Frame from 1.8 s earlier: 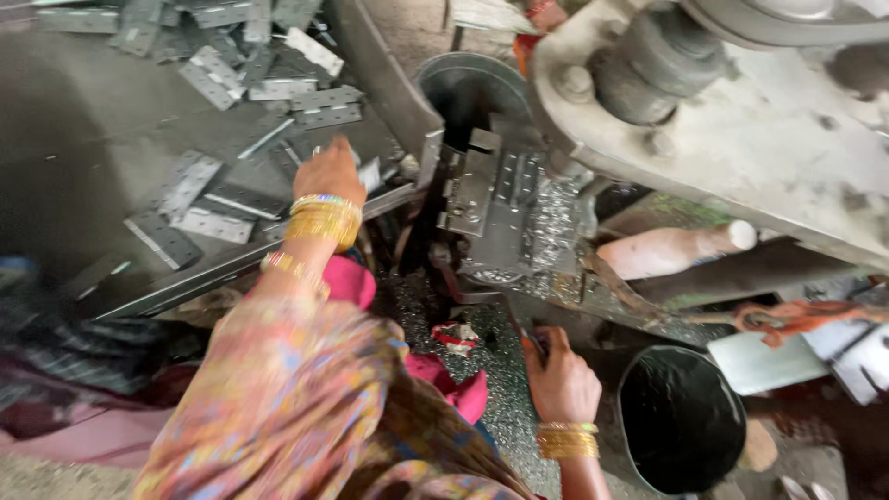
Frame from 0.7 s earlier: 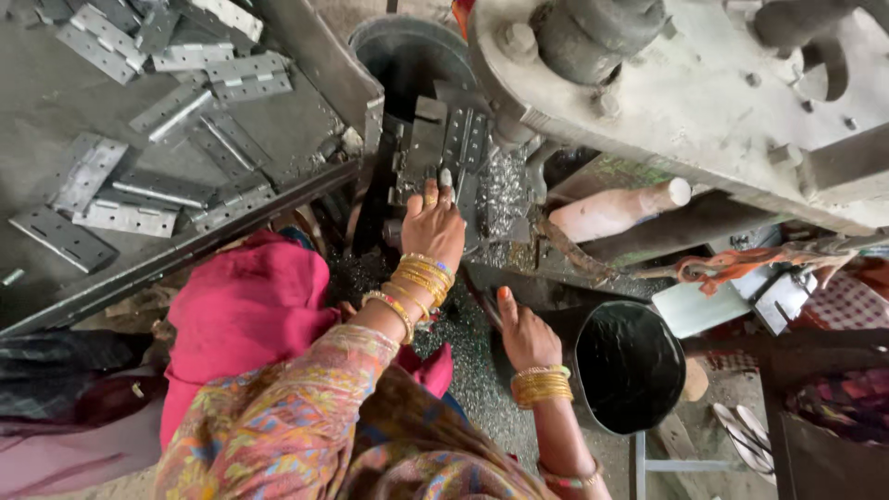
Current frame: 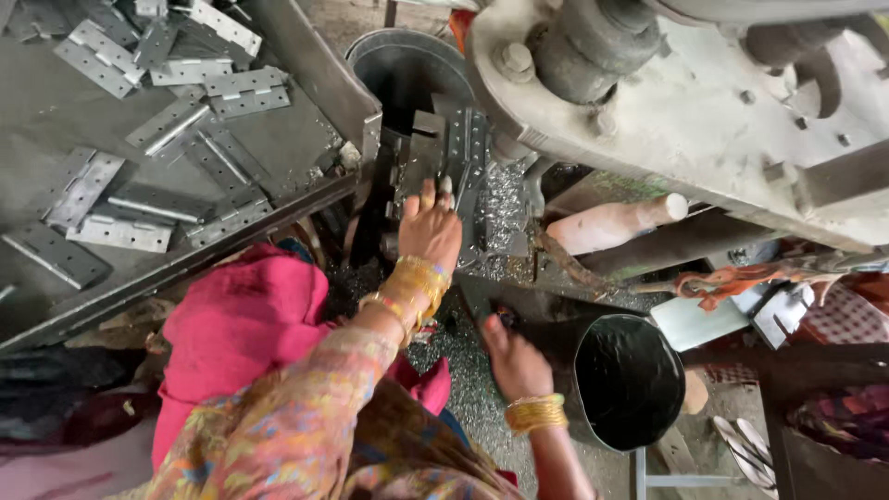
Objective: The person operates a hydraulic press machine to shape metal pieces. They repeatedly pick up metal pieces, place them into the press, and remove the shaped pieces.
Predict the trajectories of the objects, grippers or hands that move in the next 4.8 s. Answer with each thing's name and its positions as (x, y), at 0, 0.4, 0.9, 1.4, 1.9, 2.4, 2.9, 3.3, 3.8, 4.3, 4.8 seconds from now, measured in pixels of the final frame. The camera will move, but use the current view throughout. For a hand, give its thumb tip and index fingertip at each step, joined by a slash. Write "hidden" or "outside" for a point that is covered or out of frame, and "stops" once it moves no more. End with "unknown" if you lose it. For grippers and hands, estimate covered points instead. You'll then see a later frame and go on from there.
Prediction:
bent metal lever handle: (476, 308) (470, 318) (471, 313) (486, 308) (486, 308) (475, 318) (469, 314) (463, 314) (461, 312) (463, 311) (467, 332)
steel hinge: (458, 194) (459, 183) (461, 169) (456, 195) (459, 194) (459, 203) (454, 188) (456, 179) (459, 167) (469, 153) (463, 167)
steel hinge: (249, 92) (249, 92) (249, 92) (249, 92) (249, 92) (249, 92) (249, 92) (249, 92) (249, 92) (249, 92) (212, 83)
left hand: (446, 220)/(443, 215) (449, 211)/(448, 199) (449, 201)/(447, 192) (450, 243)/(445, 220) (475, 227)/(470, 230) (459, 226)/(449, 219) (459, 204)/(446, 176) (449, 215)/(442, 210) (451, 203)/(445, 183) (454, 195)/(452, 175) (238, 113)/(214, 75)
right hand: (489, 327)/(497, 340) (488, 340)/(489, 329) (489, 324)/(500, 349) (510, 301)/(530, 288) (512, 284)/(530, 293) (491, 322)/(500, 325) (488, 331)/(504, 345) (483, 334)/(486, 336) (479, 328)/(481, 348) (473, 340)/(479, 357) (468, 361)/(488, 362)

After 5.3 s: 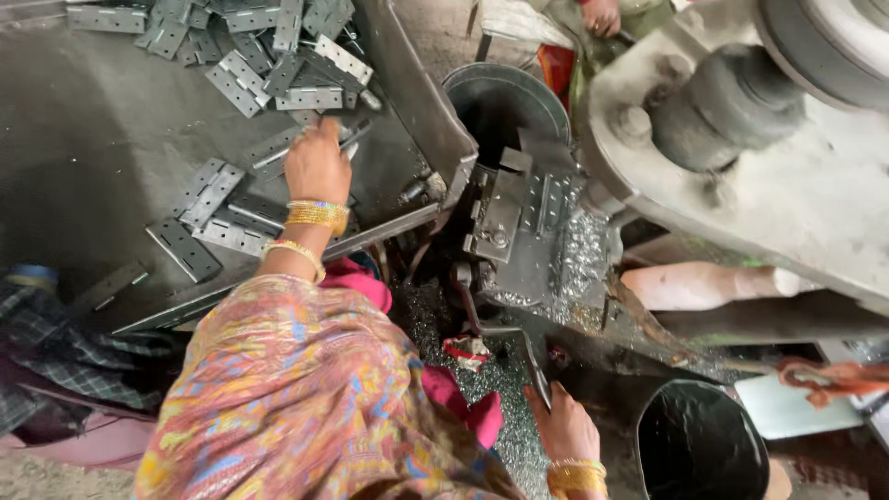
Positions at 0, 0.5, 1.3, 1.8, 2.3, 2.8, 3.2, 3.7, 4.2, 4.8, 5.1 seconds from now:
bent metal lever handle: (535, 364) (552, 374) (550, 343) (546, 369) (534, 372) (560, 351) (560, 343) (554, 338) (541, 356) (536, 349) (531, 351)
steel hinge: (551, 204) (551, 204) (570, 184) hidden hidden hidden hidden hidden hidden hidden hidden
steel hinge: (347, 136) (554, 279) (551, 241) (554, 221) (557, 205) (544, 283) (548, 253) (546, 241) (548, 238) (551, 219) (550, 207)
left hand: (341, 147)/(334, 132) (564, 308)/(563, 283) (542, 268)/(539, 253) (544, 245)/(539, 230) (547, 235)/(545, 222) (553, 296)/(563, 284) (568, 281)/(556, 261) (546, 270)/(538, 261) (544, 274)/(536, 259) (547, 258)/(540, 251) (542, 250)/(543, 233)
right hand: (530, 391)/(554, 391) (542, 393)/(565, 397) (546, 390)/(567, 391) (542, 388)/(562, 396) (532, 391)/(551, 400) (582, 344)/(600, 343) (563, 357)/(587, 354) (553, 374)/(576, 377) (563, 373)/(556, 405) (559, 376)/(561, 389) (552, 376)/(554, 394)

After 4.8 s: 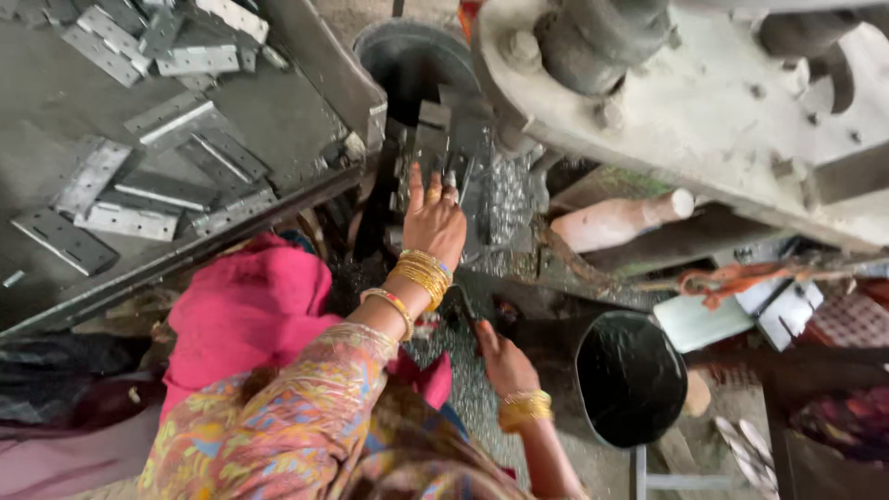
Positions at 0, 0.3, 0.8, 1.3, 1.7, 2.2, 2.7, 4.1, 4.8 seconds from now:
bent metal lever handle: (465, 308) (461, 311) (459, 307) (467, 327) (465, 314) (469, 308) (491, 315) (483, 303) (484, 325)
steel hinge: (463, 181) (460, 169) (464, 158) (468, 158) (468, 158) (468, 158) (468, 158) (472, 142) (473, 142)
steel hinge: (172, 121) (172, 121) (172, 121) (156, 127) (165, 128) (187, 123) (473, 214) (467, 204) (468, 203)
dark steel hinge: (225, 157) (225, 157) (225, 157) (225, 157) (228, 167) (259, 177) stops
left hand: (458, 216)/(452, 211) (453, 209)/(452, 193) (456, 212)/(451, 194) (150, 134)/(125, 101) (184, 154)/(126, 102) (177, 140)/(150, 116) (478, 234)/(477, 209) (454, 234)/(448, 225) (457, 218)/(455, 206)
right hand: (489, 330)/(494, 342) (483, 331)/(489, 348) (472, 344)/(475, 346) (471, 354)/(482, 365) (476, 345)/(492, 342) (472, 343)/(494, 334) (488, 334)/(506, 322) (485, 336)/(505, 336) (483, 345)/(504, 350)

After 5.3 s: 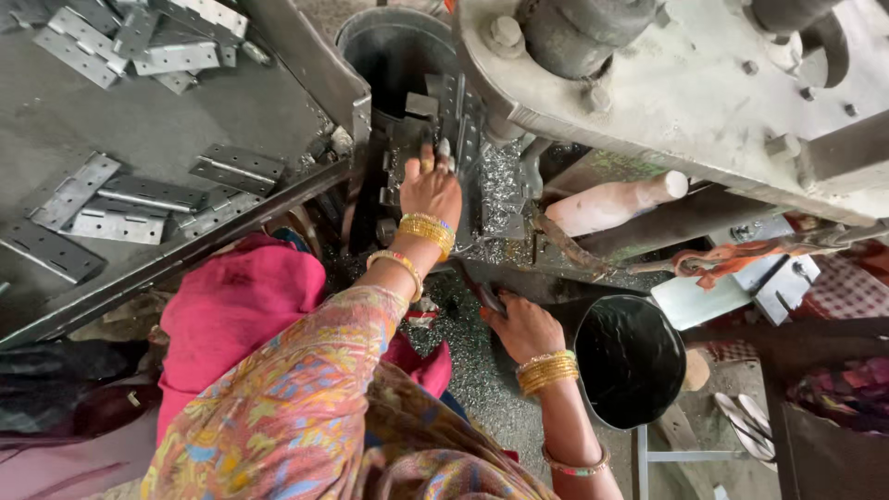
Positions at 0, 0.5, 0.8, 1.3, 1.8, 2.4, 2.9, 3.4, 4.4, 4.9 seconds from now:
bent metal lever handle: (478, 286) (485, 279) (485, 279) (481, 274) (486, 307) (471, 312) (463, 313) (466, 310) (487, 298) (488, 277)
steel hinge: (456, 164) (452, 182) (464, 185) (457, 207) (459, 193) (457, 164) (452, 142) (460, 144) (460, 144) (471, 136)
dark steel hinge: (238, 169) (238, 169) (238, 169) (238, 169) (238, 169) (238, 169) (238, 169) (220, 159) (459, 209) (464, 193)
left hand: (444, 195)/(444, 184) (452, 228)/(445, 209) (475, 209)/(477, 196) (453, 236)/(444, 229) (459, 219)/(451, 204) (448, 198)/(445, 182) (447, 191)/(444, 179) (221, 184)/(235, 150) (477, 249)/(463, 233) (460, 215)/(451, 205)
right hand: (479, 327)/(500, 329) (501, 271)/(532, 261) (517, 245)/(532, 244) (490, 285)/(515, 276) (485, 329)/(506, 333) (473, 333)/(493, 335) (465, 333)/(485, 334) (465, 336)/(482, 339) (482, 313)/(510, 309) (492, 308)/(518, 304)

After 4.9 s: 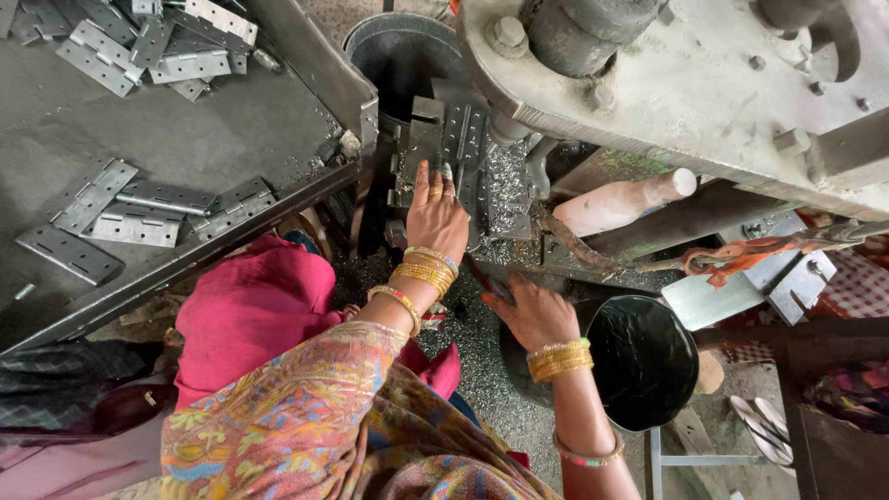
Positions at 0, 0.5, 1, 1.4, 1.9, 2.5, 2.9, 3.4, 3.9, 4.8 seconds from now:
bent metal lever handle: (482, 278) (486, 279) (485, 283) (480, 283) (479, 283) (475, 307) (478, 272) (482, 279) (475, 284) (470, 290)
steel hinge: (464, 136) (462, 137) (462, 135) (462, 129) (454, 117) (454, 114) (457, 116) (464, 113) (456, 103) hidden
dark steel hinge: (456, 194) (457, 195) (455, 193) (449, 189) (447, 179) (447, 178) (447, 176) (451, 174) (444, 156) (444, 133)
left hand: (453, 215)/(445, 205) (456, 221)/(441, 207) (451, 223)/(438, 207) (450, 216)/(442, 204) (449, 210)/(437, 196) (445, 210)/(436, 196) (447, 208)/(437, 193) (451, 205)/(441, 185) (442, 183)/(439, 161) (440, 169)/(436, 151)
right hand: (486, 308)/(512, 304) (493, 303)/(518, 305) (489, 310)/(512, 310) (486, 320)/(512, 317) (484, 314)/(507, 312) (475, 323)/(501, 320) (485, 304)/(512, 303) (488, 309)/(510, 309) (481, 315)/(505, 307) (471, 317)/(493, 321)

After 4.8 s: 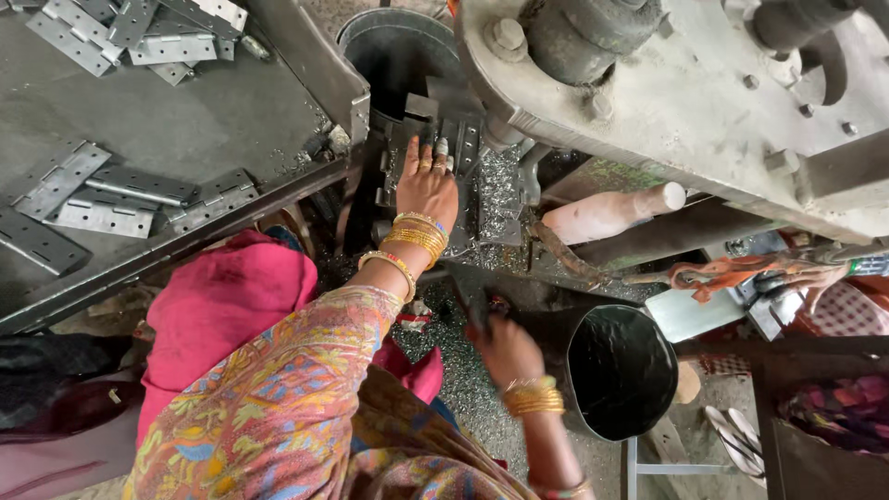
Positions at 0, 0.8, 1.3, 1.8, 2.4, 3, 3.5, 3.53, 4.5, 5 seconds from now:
bent metal lever handle: (469, 303) (488, 298) (472, 288) (466, 319) (458, 319) (465, 308) (468, 301) (470, 291) (468, 299) (484, 296)
dark steel hinge: (460, 147) (475, 210) (456, 216) (453, 206) (446, 202) (455, 185) (456, 180) (455, 172) (462, 151) hidden
shiny steel hinge: (106, 214) (106, 214) (106, 214) (106, 214) (106, 214) (106, 214) (106, 214) (106, 214) (106, 214) (137, 194)
left hand: (449, 182)/(447, 164) (486, 227)/(487, 215) (444, 247)/(438, 237) (456, 229)/(442, 213) (439, 227)/(434, 224) (445, 211)/(441, 206) (442, 205)/(439, 198) (443, 203)/(441, 193) (448, 193)/(444, 179) (218, 199)/(215, 189)
right hand: (468, 330)/(489, 336) (516, 277)/(528, 274) (478, 306)/(503, 293) (465, 340)/(488, 337) (460, 346)/(485, 349) (468, 326)/(492, 324) (472, 333)/(500, 330) (475, 326)/(500, 327) (480, 328)/(505, 319) (527, 274)/(539, 276)

